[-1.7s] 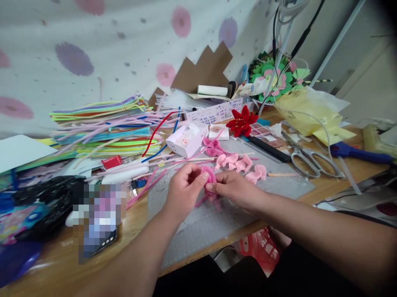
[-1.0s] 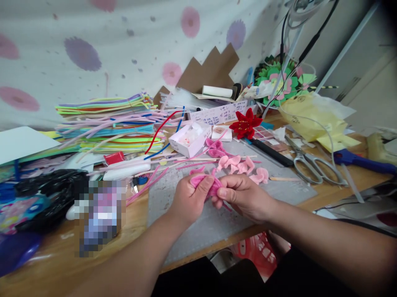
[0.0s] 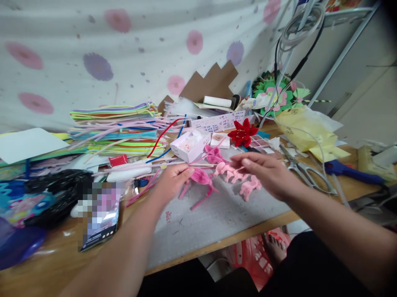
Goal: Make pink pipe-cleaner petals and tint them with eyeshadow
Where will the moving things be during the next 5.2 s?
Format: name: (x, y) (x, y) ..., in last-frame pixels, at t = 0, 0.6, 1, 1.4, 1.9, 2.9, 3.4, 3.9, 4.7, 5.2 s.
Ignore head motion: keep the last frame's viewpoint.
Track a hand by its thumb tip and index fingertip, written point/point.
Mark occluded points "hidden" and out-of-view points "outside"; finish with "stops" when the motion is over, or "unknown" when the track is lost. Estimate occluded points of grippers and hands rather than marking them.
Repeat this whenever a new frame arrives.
dark pink pipe-cleaner petal: (202, 177) (207, 187) stops
dark pink pipe-cleaner petal: (212, 152) (212, 152) (212, 152) (210, 150) (210, 151) (230, 131) (187, 145) (194, 152) (180, 172) (180, 172)
dark pink pipe-cleaner petal: (214, 159) (214, 159) (214, 159) (212, 158) (217, 159) (231, 140) (193, 164) (199, 172) (187, 215) (187, 215)
left hand: (193, 170)/(186, 183) (195, 160)/(190, 166) (201, 184)/(202, 175) (191, 176)/(194, 181) (193, 180)/(196, 185) (193, 183)/(197, 188) (167, 158)/(182, 160) (186, 173)/(184, 174) (84, 266)/(90, 247) (91, 258)/(96, 244)
right hand: (241, 162)/(231, 160) (265, 179)/(256, 178) (259, 176)/(254, 177) (217, 155)/(218, 153) (219, 157)/(213, 154) (236, 141)/(234, 144) (190, 160)/(186, 161) (199, 168)/(193, 166) (193, 161)/(191, 154) (197, 161)/(195, 156)

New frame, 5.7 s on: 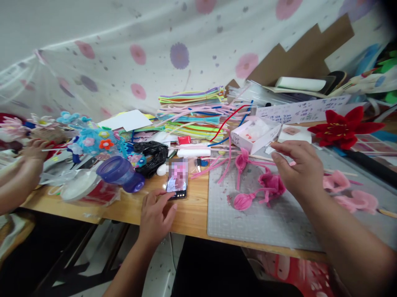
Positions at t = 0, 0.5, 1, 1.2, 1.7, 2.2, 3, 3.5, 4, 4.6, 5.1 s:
dark pink pipe-cleaner petal: (269, 182) (269, 182) (269, 182) (267, 181) hidden hidden (264, 162) (243, 160) (244, 163) (240, 156) (240, 150)
left hand: (172, 203)/(173, 194) (172, 203)/(172, 194) (173, 201)/(176, 194) (203, 214)/(210, 207) (269, 204)/(271, 196) (215, 178)/(221, 177) (268, 162)/(265, 156) (251, 155)/(249, 159) (252, 151)/(246, 159) (248, 146)/(250, 156) (254, 159)/(254, 161)
right hand: (275, 152)/(270, 146) (275, 153)/(270, 147) (275, 177)/(263, 174) (287, 196)/(268, 187) (266, 199)/(258, 191) (261, 182)/(253, 181) (290, 139)/(280, 142) (260, 164)/(255, 173) (250, 177)/(251, 189) (251, 175)/(255, 185) (249, 178)/(257, 189)

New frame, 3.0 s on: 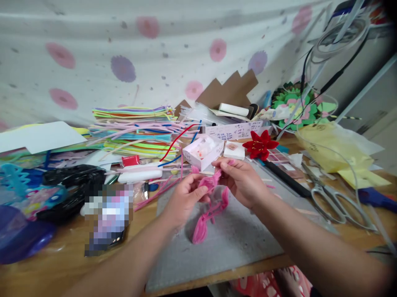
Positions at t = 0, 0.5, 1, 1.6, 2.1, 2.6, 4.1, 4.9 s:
dark pink pipe-cleaner petal: (210, 182) (192, 182) (192, 185) (188, 179) (187, 173) (184, 164) (173, 162) (177, 167)
dark pink pipe-cleaner petal: (200, 229) (200, 229) (200, 229) (200, 229) (200, 229) (200, 229) (187, 203) (187, 210)
dark pink pipe-cleaner petal: (225, 198) hidden hidden hidden hidden (210, 196) (187, 162) (192, 164)
left hand: (208, 185)/(208, 178) (195, 179)/(194, 183) (194, 176)/(191, 184) (187, 173)/(193, 181) (197, 183)/(198, 185) (195, 178)/(196, 180) (189, 176)/(190, 178) (191, 178)/(193, 184)
right hand: (221, 164)/(216, 166) (202, 188)/(200, 198) (193, 205)/(197, 216) (196, 200)/(201, 211) (194, 204)/(203, 214) (218, 192)/(205, 196) (217, 170)/(209, 168) (203, 178)/(197, 176)

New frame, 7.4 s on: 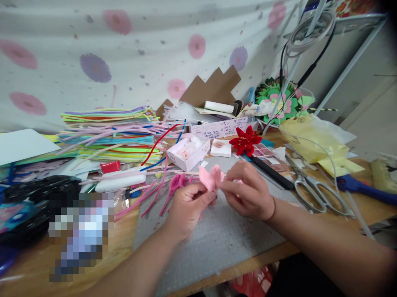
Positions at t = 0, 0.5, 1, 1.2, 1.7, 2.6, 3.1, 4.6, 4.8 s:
light pink pipe-cleaner petal: (206, 178) (206, 178) (214, 185) (223, 191) (236, 181) (223, 187) (209, 192) hidden hidden
light pink pipe-cleaner petal: (216, 175) (222, 176) (227, 184) (227, 198) (239, 193) (233, 202) (230, 184) stops
eyeshadow palette with clear lid: (262, 151) (262, 151) (262, 151) (262, 151) (262, 151) (262, 151) (262, 151) (218, 178) (218, 179)
left hand: (215, 193)/(215, 195) (216, 192)/(220, 191) (223, 199)/(225, 208) (225, 204)/(227, 211) (104, 246)/(116, 237) (211, 213)/(204, 189) (222, 184)/(218, 195) (207, 169)/(218, 162) (208, 171)/(219, 166)
right hand: (226, 188)/(219, 187) (216, 181)/(218, 179) (215, 189)/(214, 180) (216, 187)/(221, 189) (228, 182)/(234, 185) (217, 192)/(223, 196) unknown

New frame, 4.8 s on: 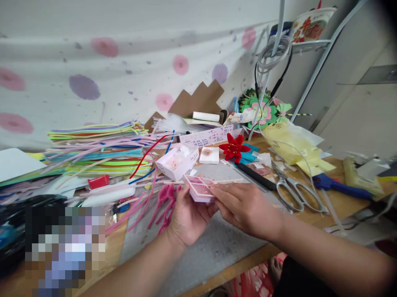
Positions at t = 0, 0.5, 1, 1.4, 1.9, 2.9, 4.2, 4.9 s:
light pink pipe-cleaner petal: hidden hidden (207, 184) (207, 184) (207, 184) (200, 187) stops
eyeshadow palette with clear lid: (201, 188) (206, 188) (210, 163) (218, 170) (220, 170) (220, 175) stops
left hand: (190, 182)/(202, 176) (193, 180)/(210, 178) (200, 156)/(200, 157) (208, 175)/(204, 173) (204, 186)/(201, 191) (198, 191)/(198, 185) (200, 191)/(200, 200) (202, 193)/(200, 200)
right hand: (218, 203)/(207, 193) (227, 163)/(220, 161) (234, 143)/(232, 147) (247, 154)/(242, 153) (242, 160)/(238, 158) (220, 181)/(216, 166) (217, 209)/(203, 195) (229, 178)/(224, 168)

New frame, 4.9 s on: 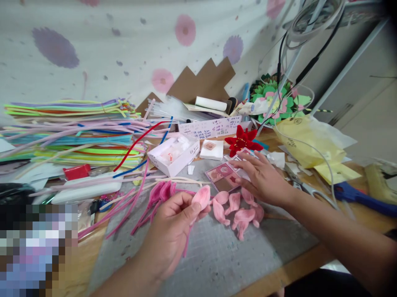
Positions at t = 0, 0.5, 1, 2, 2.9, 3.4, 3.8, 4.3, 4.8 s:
left hand: (203, 202)/(200, 210) (201, 197)/(195, 205) (201, 198)/(195, 207) (203, 205)/(195, 218) (198, 210)/(200, 211) (200, 197)/(195, 205) (197, 198)/(194, 207) (200, 198)/(202, 204) (200, 201)/(202, 209)
right hand: (236, 180)/(230, 166) (230, 183)/(226, 174) (231, 195)/(224, 180) (235, 221)/(222, 199) (235, 179)/(232, 175) (228, 188)/(227, 175) (229, 192)/(226, 177) (225, 223)/(219, 199) (219, 248)/(212, 216)

